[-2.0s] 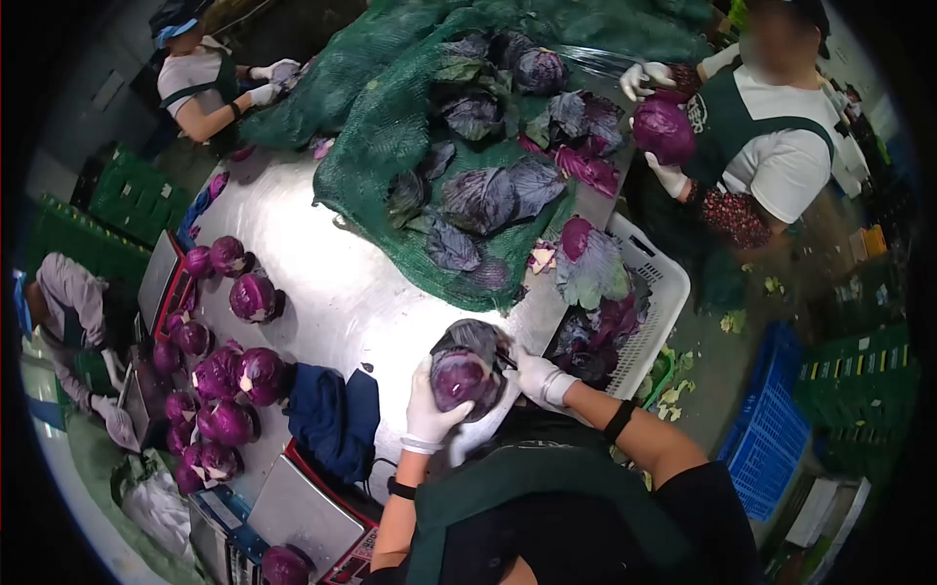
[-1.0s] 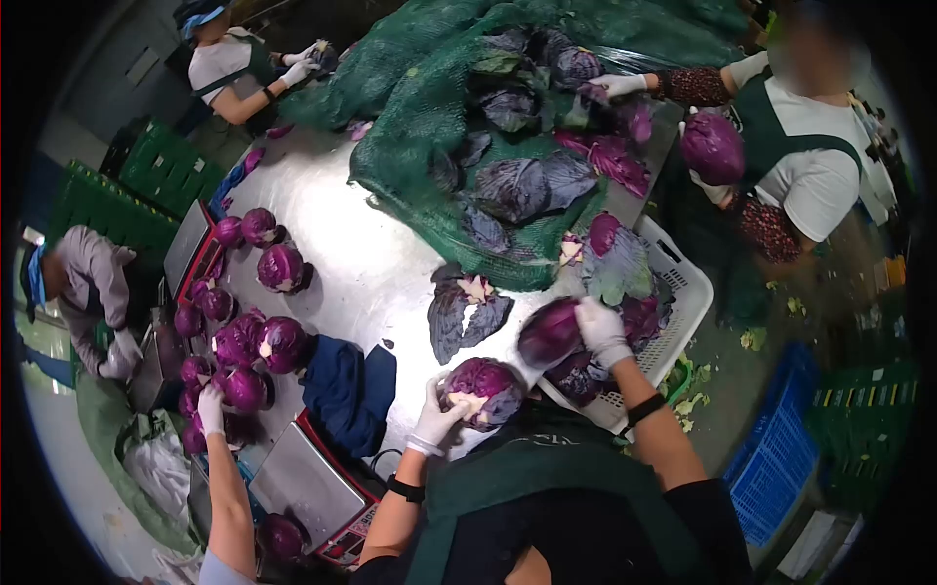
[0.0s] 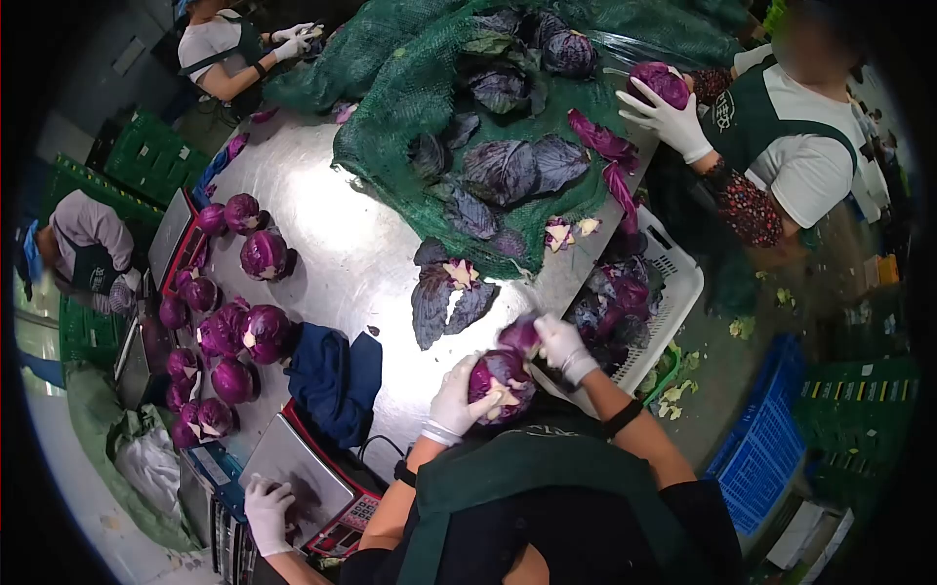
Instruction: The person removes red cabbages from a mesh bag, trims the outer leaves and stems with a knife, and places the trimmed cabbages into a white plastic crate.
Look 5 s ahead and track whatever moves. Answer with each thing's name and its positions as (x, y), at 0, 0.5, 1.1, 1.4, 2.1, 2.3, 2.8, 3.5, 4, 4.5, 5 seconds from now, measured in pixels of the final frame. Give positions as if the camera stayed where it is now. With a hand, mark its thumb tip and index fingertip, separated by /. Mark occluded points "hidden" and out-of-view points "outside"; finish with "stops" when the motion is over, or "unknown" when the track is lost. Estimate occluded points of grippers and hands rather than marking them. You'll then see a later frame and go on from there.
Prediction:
red cabbage: (499, 386) (486, 389) (459, 385) (457, 360) (456, 370) (464, 364) (466, 394) (418, 384) (398, 371) (233, 385) (196, 344)
curved knife with wooden handle: hidden hidden hidden (503, 324) (466, 347) (455, 354) (466, 351) (455, 341) (446, 333) (566, 276) (571, 271)
large red cabbage: (660, 89) (660, 89) (660, 89) (660, 89) (660, 89) (660, 89) (660, 89) (660, 89) (660, 89) (660, 89) (311, 277)
dark cabbage leaves with stem piece: (451, 298) (451, 298) (478, 307) (490, 305) (508, 307) (508, 307) (508, 307) (508, 307) (508, 307) hidden hidden
left hand: (498, 398)/(471, 354) (484, 410)/(443, 375) (448, 402)/(420, 376) (462, 370)/(415, 337) (463, 391)/(426, 354) (477, 386)/(431, 338) (487, 428)/(445, 375) (426, 410)/(380, 373) (372, 388)/(375, 345) (230, 415)/(251, 379) (369, 274)/(358, 246)
right hand: (537, 328)/(539, 329) (532, 354)/(542, 340) (558, 315)/(562, 308) (514, 345)/(510, 320) (510, 316)/(511, 302) (478, 360)/(476, 327) (465, 361)/(459, 332) (528, 334)/(526, 318) (452, 373)/(450, 364) (557, 305)/(553, 294) (488, 325)/(476, 302)

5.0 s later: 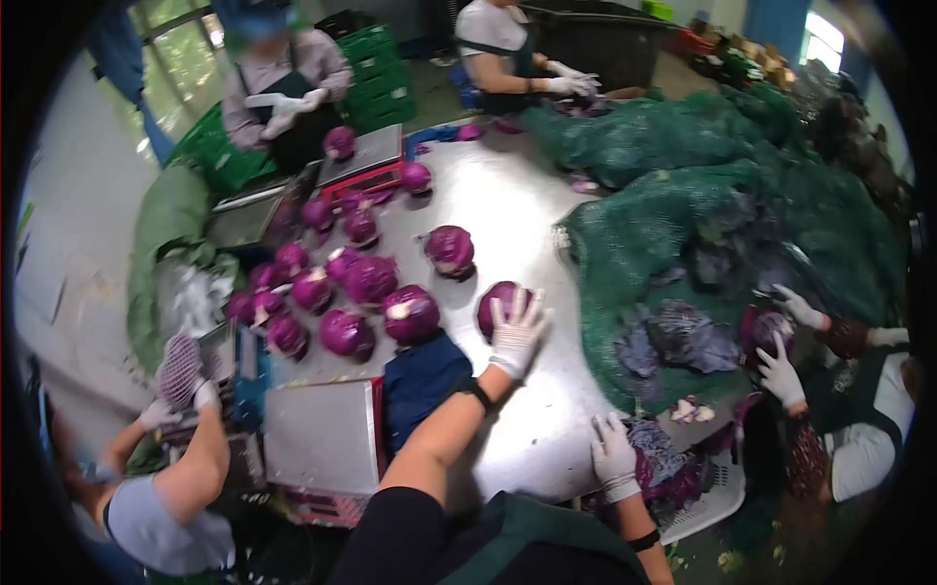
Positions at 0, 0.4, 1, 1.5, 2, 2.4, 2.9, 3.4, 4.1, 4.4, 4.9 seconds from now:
curved knife with wooden handle: (680, 442) (682, 440) (721, 317) (668, 410) (666, 433) (664, 447) (599, 465) (600, 441) (577, 461) (628, 427) (580, 458)
large red cabbage: (505, 312) (404, 256) (377, 260) stops
red cabbage: (678, 332) (678, 332) (679, 335) (643, 407) (621, 438) (568, 439) (583, 453) (573, 447) (571, 457) (574, 467) (561, 459)
left hand: (538, 339)/(547, 312) (430, 272)/(432, 253) (652, 337)/(653, 322) (611, 439)/(636, 394) (611, 464)/(639, 428) (567, 464)/(556, 410) (586, 474)/(570, 422) (567, 465)/(562, 417) (571, 468)/(564, 429) (568, 478)/(574, 429) (562, 462)/(548, 433)
right hand: (597, 443)/(601, 421) (682, 457)/(688, 436) (706, 330)/(715, 323) (670, 411)/(654, 404) (613, 457)/(644, 434) (651, 463)/(661, 458) (594, 483)/(596, 483) (592, 467)/(601, 443) (578, 477)/(601, 446) (626, 436)/(624, 435) (579, 471)/(605, 447)

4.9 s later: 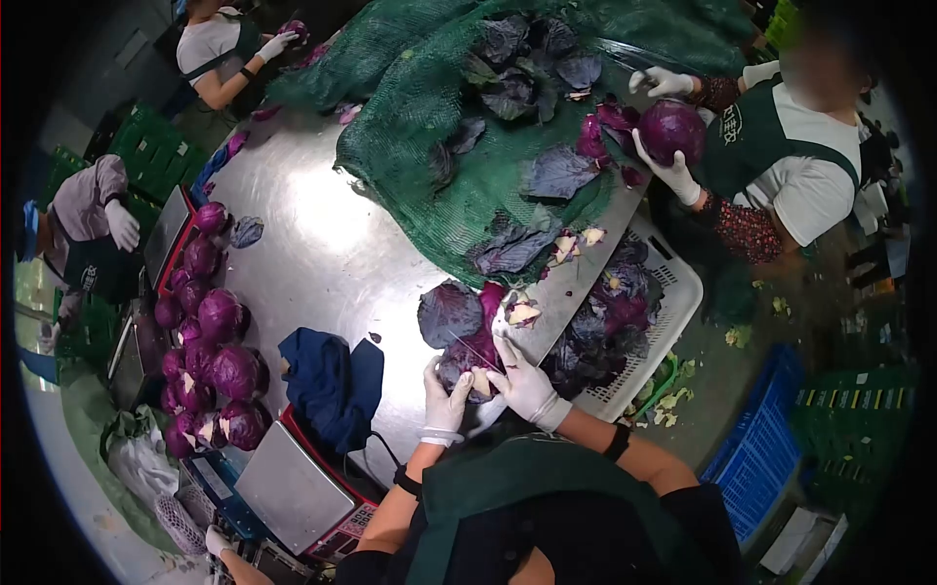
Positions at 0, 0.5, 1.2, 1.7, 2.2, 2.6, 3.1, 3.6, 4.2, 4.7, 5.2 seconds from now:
curved knife with wooden handle: (483, 360) (518, 341) (499, 348) (523, 347) (523, 333) (559, 298) (527, 322) (507, 338) (532, 318) (491, 260) (534, 344)
red cabbage: (468, 371) (485, 370) (490, 359) (487, 359) (505, 364) (498, 380) (480, 403) (431, 371) (234, 365) (200, 359) (200, 359)
green mesh bag: (429, 146) (429, 146) (429, 146) (429, 146) (429, 146) (429, 146) (429, 146) (429, 146) (429, 146) (429, 146) (463, 120)
left hand: (468, 375)/(441, 355) (465, 365)/(452, 340) (506, 381)/(471, 323) (489, 387)/(460, 330) (511, 394)/(499, 330) (501, 411)/(474, 349) (488, 437)/(451, 375) (390, 377)/(425, 355) (207, 404)/(232, 374) (298, 239)/(303, 237) (455, 178)/(402, 136)
right hand: (492, 373)/(501, 334) (509, 359)/(513, 324) (508, 358)/(509, 323) (511, 358)/(527, 347) (525, 357)/(529, 336) (555, 319)/(558, 321) (520, 337)/(525, 329) (516, 353)/(517, 344) (528, 344)/(523, 328) (474, 285)/(478, 234) (530, 361)/(527, 347)

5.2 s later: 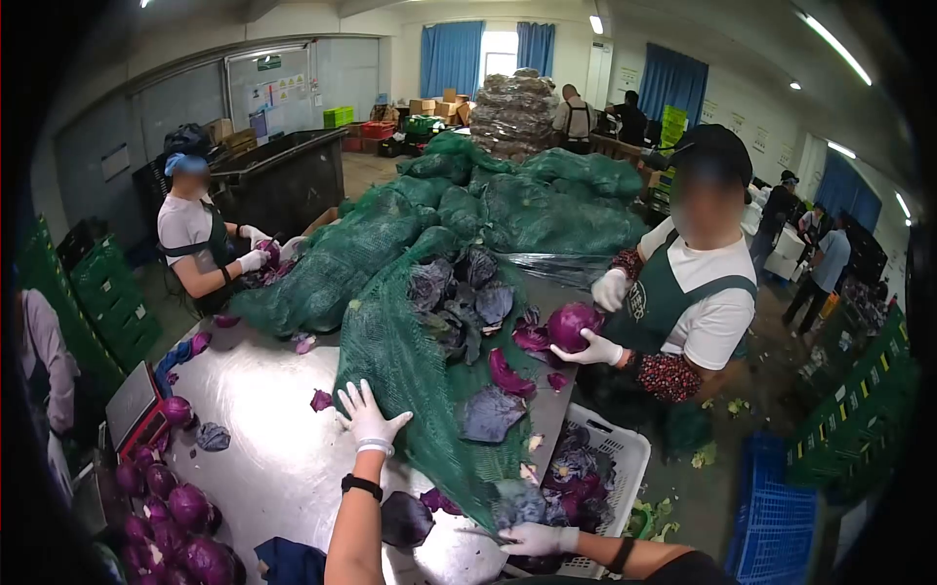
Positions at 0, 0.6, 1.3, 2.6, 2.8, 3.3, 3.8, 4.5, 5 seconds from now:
curved knife with wooden handle: (501, 538) (568, 547) (484, 493) (511, 499) (499, 509) (551, 500) (506, 528) (520, 540) (510, 549)
green mesh bag: (410, 366) (443, 415) (418, 443) stops
red cabbage with dark leaves: hidden hidden (385, 507) (446, 526) (450, 522) (484, 544) (487, 526) (479, 552) (478, 544)
left hand: (409, 416)/(360, 380) (384, 461)/(387, 462) (308, 513)/(302, 511) (430, 558)/(406, 516) (435, 554)/(413, 511) (492, 579)/(484, 549) (496, 545)/(473, 508) (502, 574)/(443, 539) (502, 560)/(446, 529)
right hand: (500, 552)/(495, 541) (574, 558)/(566, 542) (482, 515)/(475, 505) (508, 490)/(483, 500) (508, 490)/(479, 499) (559, 492)/(517, 497) (509, 534)/(513, 498) (524, 545)/(520, 529) (522, 559)/(523, 557)

